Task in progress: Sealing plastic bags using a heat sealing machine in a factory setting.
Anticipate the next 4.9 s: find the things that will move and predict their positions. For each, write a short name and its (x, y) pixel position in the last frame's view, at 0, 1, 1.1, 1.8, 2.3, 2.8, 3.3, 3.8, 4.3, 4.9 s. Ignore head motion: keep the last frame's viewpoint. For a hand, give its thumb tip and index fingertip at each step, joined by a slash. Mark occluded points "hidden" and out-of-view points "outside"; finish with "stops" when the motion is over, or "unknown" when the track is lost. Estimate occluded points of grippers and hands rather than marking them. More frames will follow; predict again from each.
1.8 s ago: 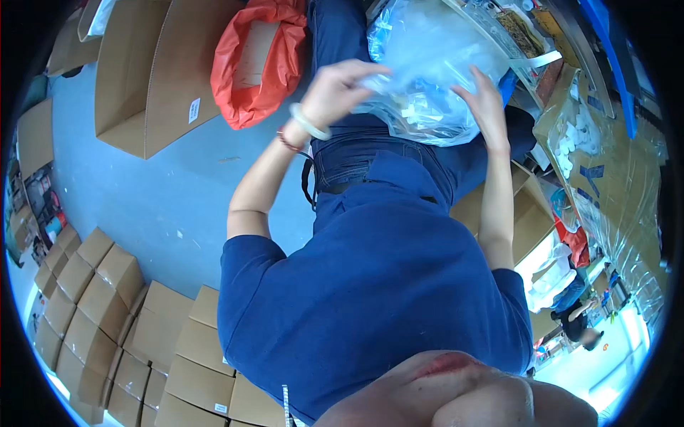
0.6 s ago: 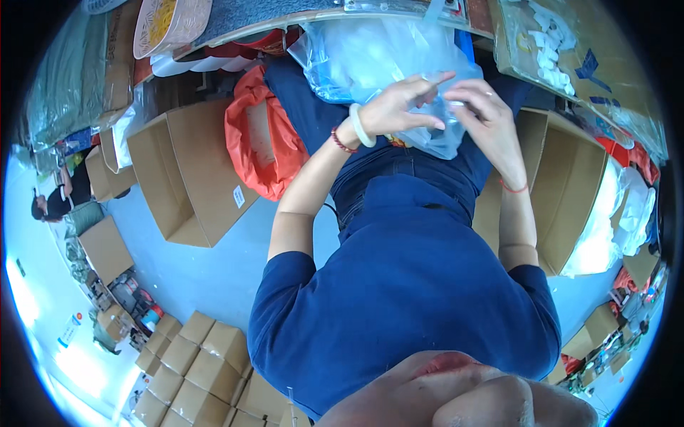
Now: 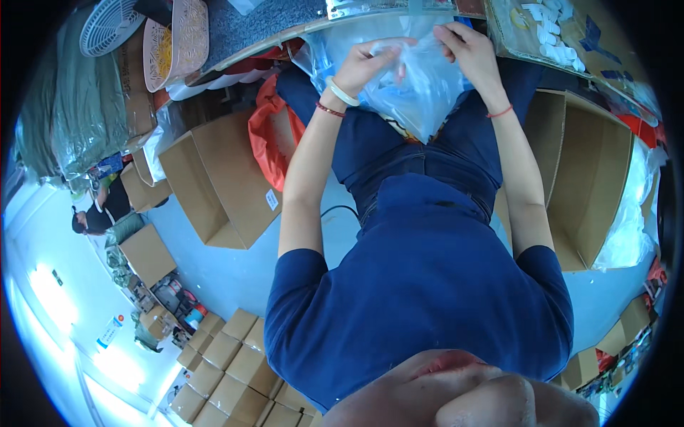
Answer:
clear plastic bag filled with white packets: (406, 80) (403, 60) (402, 60) (416, 56) (417, 59) (412, 64) (417, 55) (416, 54) (410, 75) (478, 170)
left hand: (402, 56)/(417, 57) (382, 82)/(386, 69) (373, 78)/(377, 67) (401, 83)/(413, 78) (389, 77)/(395, 71) (378, 73)/(377, 72) (368, 55)/(367, 55) (375, 73)/(371, 69) (400, 110)/(398, 101) (415, 234)/(441, 221)
right hand: (438, 33)/(437, 34) (416, 37)/(416, 39) (425, 34)/(424, 37) (408, 70)/(405, 56) (399, 55)/(394, 49) (394, 51)/(392, 53) (380, 45)/(378, 54) (411, 35)/(404, 43) (424, 140)/(433, 137) (563, 228)/(565, 215)

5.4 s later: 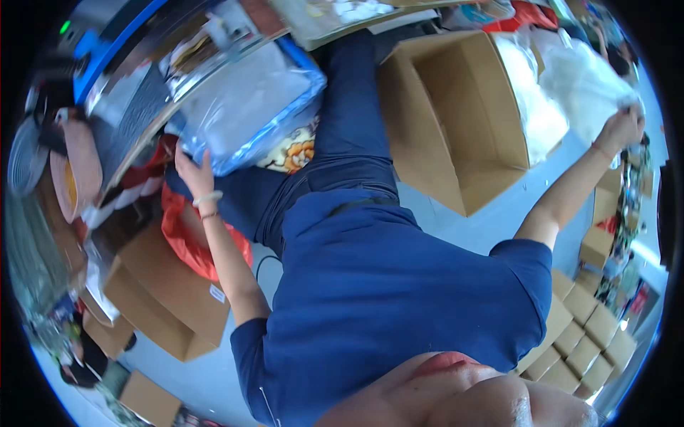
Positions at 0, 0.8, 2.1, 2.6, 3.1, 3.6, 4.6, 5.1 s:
clear plastic bag filled with white packets: (586, 88) (513, 61) stops
large empty clear plastic liner bag: (244, 105) (245, 105) (250, 125) (251, 127) (253, 128) (254, 131) (252, 112) (256, 103)
left hand: (207, 150)/(180, 144) (196, 155)/(193, 163) (258, 158)/(257, 154) (226, 160)/(209, 151) (202, 166)/(192, 162) (227, 180)/(213, 176) (195, 186)/(198, 174) (174, 135)/(170, 131)
right hand: (632, 101)/(633, 100) (501, 55)/(504, 53) (283, 70)/(282, 71) (282, 102)/(276, 81) (299, 89)/(296, 72) (320, 69)/(318, 59) (363, 59)/(353, 61) (297, 9)/outside

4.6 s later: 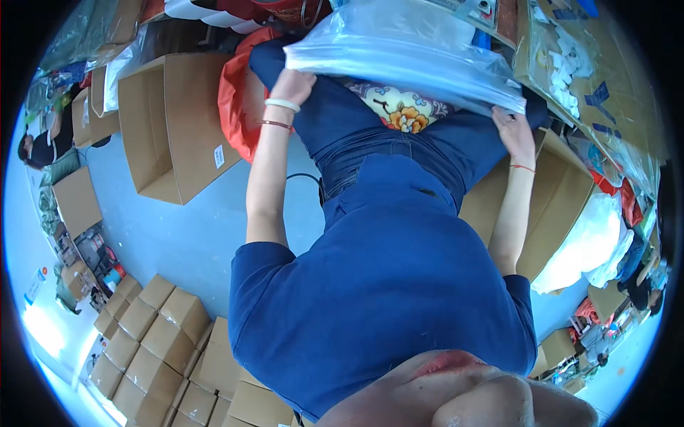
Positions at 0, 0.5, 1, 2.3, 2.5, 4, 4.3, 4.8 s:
large empty clear plastic liner bag: (404, 51) (409, 45) (408, 45) (408, 48) (410, 52) (399, 30) stops
blue plastic bin: (406, 41) (410, 50) (410, 48) (408, 53) (410, 57) (402, 35) stops
left hand: (301, 57)/(312, 51) (318, 2)/outside (323, 9)/(323, 5) (340, 6)/outside (334, 16)/(330, 10) unknown
right hand: (515, 108)/(505, 99) (510, 27)/(517, 20) (515, 11)/(517, 5) (505, 16)/(506, 11) (506, 19)/(506, 14) (416, 70)/(414, 64) (421, 75)/(420, 70) (421, 75)/(420, 71)

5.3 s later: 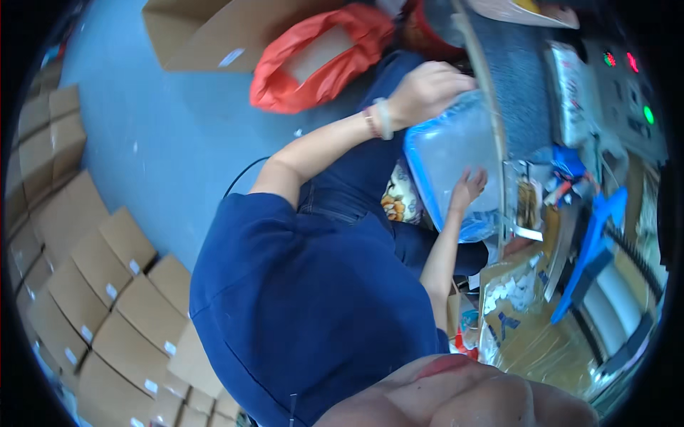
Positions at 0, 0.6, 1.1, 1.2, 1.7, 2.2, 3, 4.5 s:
thick white stack of small plastic bags: hidden hidden hidden hidden hidden hidden (297, 84) (441, 207)
left hand: (452, 92)/(467, 87) (295, 94)/(290, 95) (302, 80)/(294, 86) (301, 81)/(293, 87) (303, 81)/(293, 88) (300, 83)/(288, 92) (303, 81)/(293, 80) (411, 207)/(429, 178)
right hand: (468, 169)/(479, 168) (463, 168)/(466, 166) (452, 178)/(457, 175) (452, 179)/(456, 176) (448, 183)/(451, 180) (445, 185)/(447, 184) (448, 185)/(450, 181) (485, 231)/(478, 202)

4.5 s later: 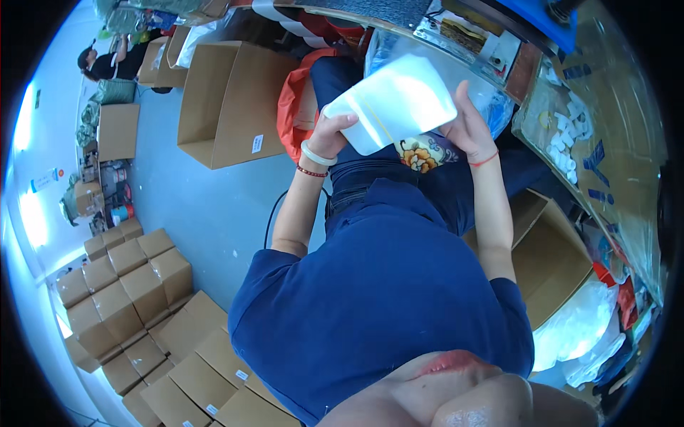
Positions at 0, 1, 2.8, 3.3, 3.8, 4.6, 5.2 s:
thick white stack of small plastic bags: (391, 104) (343, 90) (284, 66) outside outside outside outside
yellow rubber band: (371, 117) hidden outside hidden hidden hidden hidden
left hand: (353, 117)/(365, 95) (345, 93)/(341, 83) (272, 80)/(266, 73) outside outside outside outside
right hand: (449, 86)/(433, 79) (417, 91)/(402, 79) outside (430, 79)/(426, 68) (566, 112)/(575, 107) (555, 97)/(562, 89) (550, 95)/(555, 88)

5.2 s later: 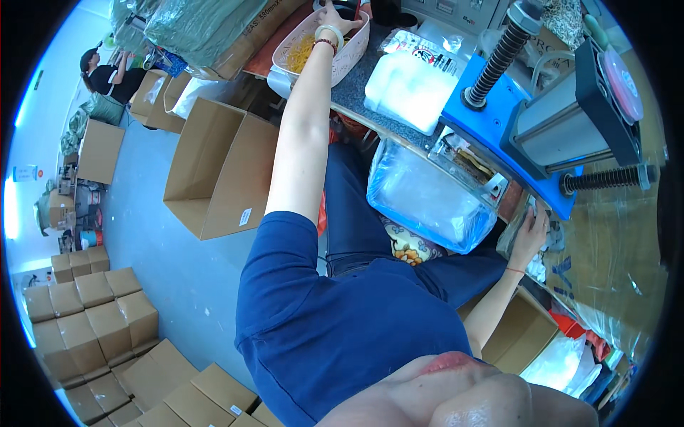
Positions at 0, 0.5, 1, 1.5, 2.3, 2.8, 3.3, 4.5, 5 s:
single small clear plastic bag: hidden hidden hidden hidden hidden hidden hidden (450, 217) (461, 182)
small white piece: hidden hidden hidden hidden hidden hidden (540, 207) (469, 211) (471, 182)
left hand: (362, 27)/(327, 3) (361, 17)/outside (331, 28)/(327, 19) (336, 36)/(338, 37) (339, 37)/(342, 37) (402, 85)/(408, 74) (418, 100)/(416, 74) (438, 212)/(438, 207) (461, 178)/(467, 180)
right hand: (533, 210)/(538, 203) (531, 210)/(538, 203) (531, 210)/(537, 202) (533, 211)/(539, 202) (532, 211)/(538, 204) (535, 211)/(542, 206) (539, 207)/(544, 201) (478, 214)/(483, 200) (523, 217)/(530, 213)

